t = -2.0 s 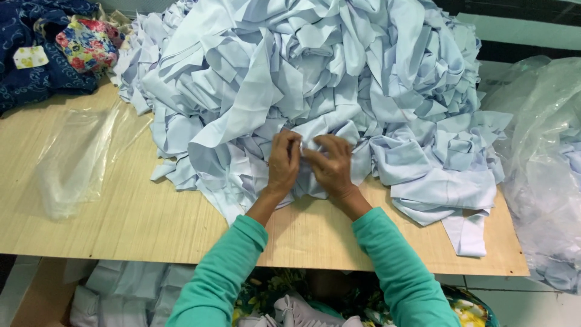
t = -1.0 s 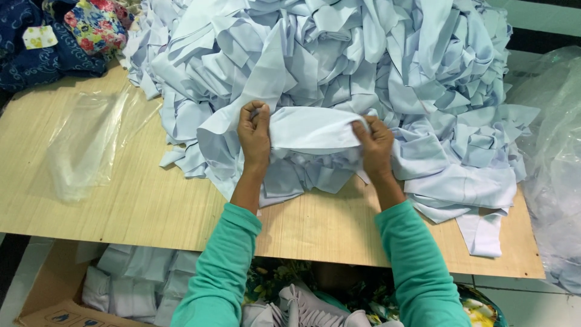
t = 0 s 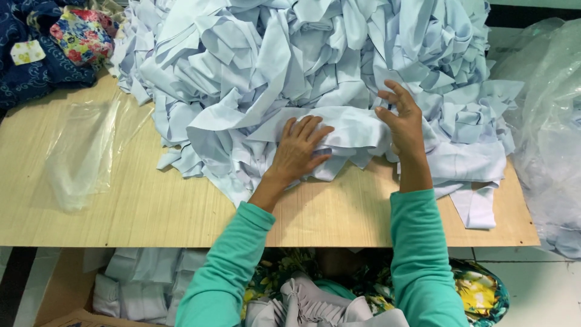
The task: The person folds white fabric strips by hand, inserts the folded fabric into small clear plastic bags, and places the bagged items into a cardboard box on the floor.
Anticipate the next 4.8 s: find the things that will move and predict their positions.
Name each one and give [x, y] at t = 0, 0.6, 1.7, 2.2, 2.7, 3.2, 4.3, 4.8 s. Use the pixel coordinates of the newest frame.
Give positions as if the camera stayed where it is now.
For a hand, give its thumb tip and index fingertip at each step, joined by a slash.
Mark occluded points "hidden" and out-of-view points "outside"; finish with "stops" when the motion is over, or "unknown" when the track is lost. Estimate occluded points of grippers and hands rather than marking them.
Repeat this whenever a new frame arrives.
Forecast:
white fabric piece with narrow tie: [331, 127] [362, 161] [340, 228] [335, 227] [327, 227] [322, 224] [333, 228] [320, 232]
left hand: [332, 153]/[332, 127] [320, 153]/[327, 147] [301, 198]/[295, 198] [288, 209]/[282, 205] [259, 206]/[255, 192] [216, 201]/[212, 191] [167, 219]/[168, 207] [240, 220]/[241, 194]
right hand: [377, 110]/[389, 81] [434, 190]/[438, 171] [405, 214]/[409, 204] [394, 206]/[398, 190] [399, 201]/[402, 188] [401, 201]/[403, 189] [411, 181]/[411, 182] [351, 226]/[347, 214]

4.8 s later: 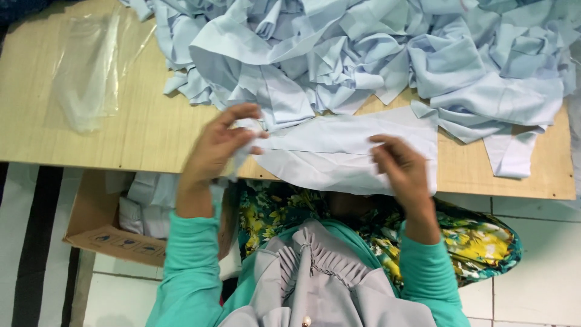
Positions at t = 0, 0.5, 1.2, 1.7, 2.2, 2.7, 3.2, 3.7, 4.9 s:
white fabric piece with narrow tie: [340, 153] [349, 152] [348, 152] [354, 156] [356, 158] [355, 158] [353, 158] stops
left hand: [254, 133]/[255, 105] [286, 129]/[296, 106] [276, 155]/[281, 151] [270, 147]/[273, 143] [267, 150]/[268, 141] [261, 152]/[264, 143] [255, 153]/[258, 143] stops
right hand: [374, 150]/[372, 137] [293, 197]/[286, 197] [425, 191]/[414, 176] [438, 168]/[432, 161] [442, 157]/[446, 149] [442, 159]/[445, 151] [442, 160]/[440, 153] [408, 181]/[416, 170] [429, 155]/[427, 153]

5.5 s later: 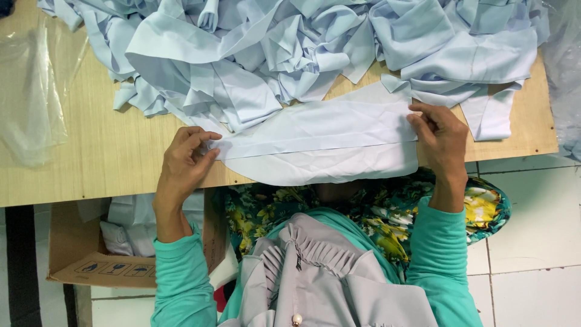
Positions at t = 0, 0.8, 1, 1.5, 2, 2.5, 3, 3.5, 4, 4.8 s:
white fabric piece with narrow tie: [322, 143] [319, 145] [317, 143] [310, 144] [304, 139] [314, 139] stops
left hand: [216, 151]/[218, 139] [219, 149]/[213, 145] [215, 150]/[210, 150] [205, 152]/[200, 154] [207, 142]/[192, 127] [251, 154]/[250, 151] [253, 155]/[251, 150] [253, 155]/[250, 146] [239, 144]/[230, 134] [272, 146]/[266, 140]
right hand: [411, 113]/[412, 108] [399, 87]/[398, 79] [412, 84]/[413, 80] [399, 80]/[401, 78] [399, 75]/[405, 64] [387, 126]/[397, 118] [393, 124]/[398, 120] [398, 122]/[398, 120] [393, 122]/[390, 121] [394, 110]/[394, 110]

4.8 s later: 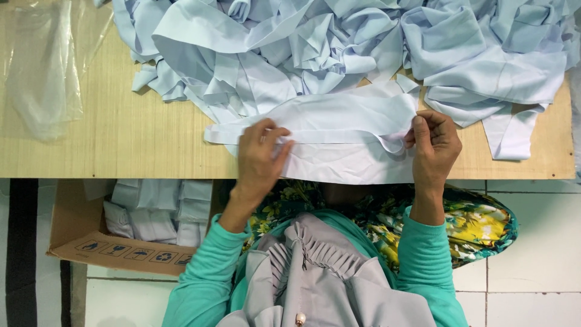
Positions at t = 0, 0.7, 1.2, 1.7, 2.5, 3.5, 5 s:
white fabric piece with narrow tie: [331, 136] [335, 132] [341, 127] [336, 133] [326, 134] stops
left hand: [291, 141]/[286, 134] [301, 145]/[295, 135] [354, 144]/[351, 114] [265, 129]/[278, 113] [202, 169]/[208, 160] [206, 159]/[210, 151] [224, 166]/[229, 163]
right hand: [418, 116]/[418, 116] [389, 145]/[394, 133] [394, 131]/[397, 125] [432, 142]/[432, 142] [409, 167]/[414, 165] [407, 163]/[413, 163] [460, 169]/[465, 158]

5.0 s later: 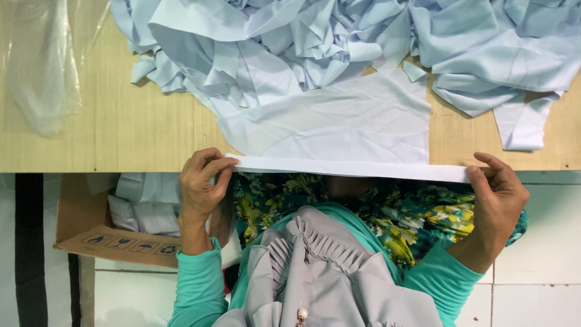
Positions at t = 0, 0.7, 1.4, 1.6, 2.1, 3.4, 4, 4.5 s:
white fabric piece with narrow tie: [336, 129] [339, 126] [344, 126] [343, 126] [332, 129] [323, 132] stops
long white fabric strip: hidden hidden hidden hidden hidden [336, 67] [321, 63] [278, 38]
left hand: [228, 163]/[234, 160] [231, 162]/[236, 159] [225, 163]/[238, 157] [217, 155]/[230, 147] [238, 113]/[227, 102] [271, 95]/[264, 72] [331, 67]/[321, 54] [184, 7]/[171, 5]
right hand: [473, 166]/[478, 155] [454, 149]/[463, 135] [438, 134]/[441, 121] [435, 103]/[436, 92] [413, 74]/[420, 63] [359, 51]/[362, 34] [339, 87]/[337, 76] [374, 66]/[376, 72]

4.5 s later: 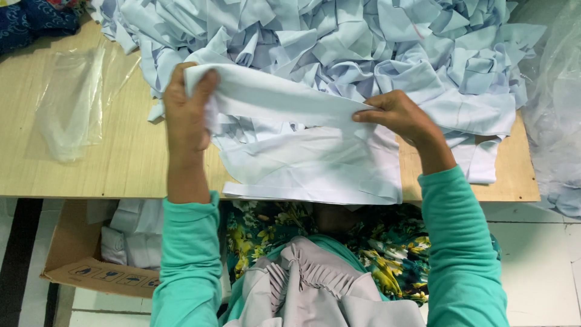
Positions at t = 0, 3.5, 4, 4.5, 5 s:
long white fabric strip: [281, 96] [362, 187] [362, 188] [386, 187] [363, 185]
left hand: [216, 74]/[205, 72] [234, 174]/[213, 149] [227, 174]/[212, 150] [252, 171]/[250, 155] [349, 205]/[348, 168]

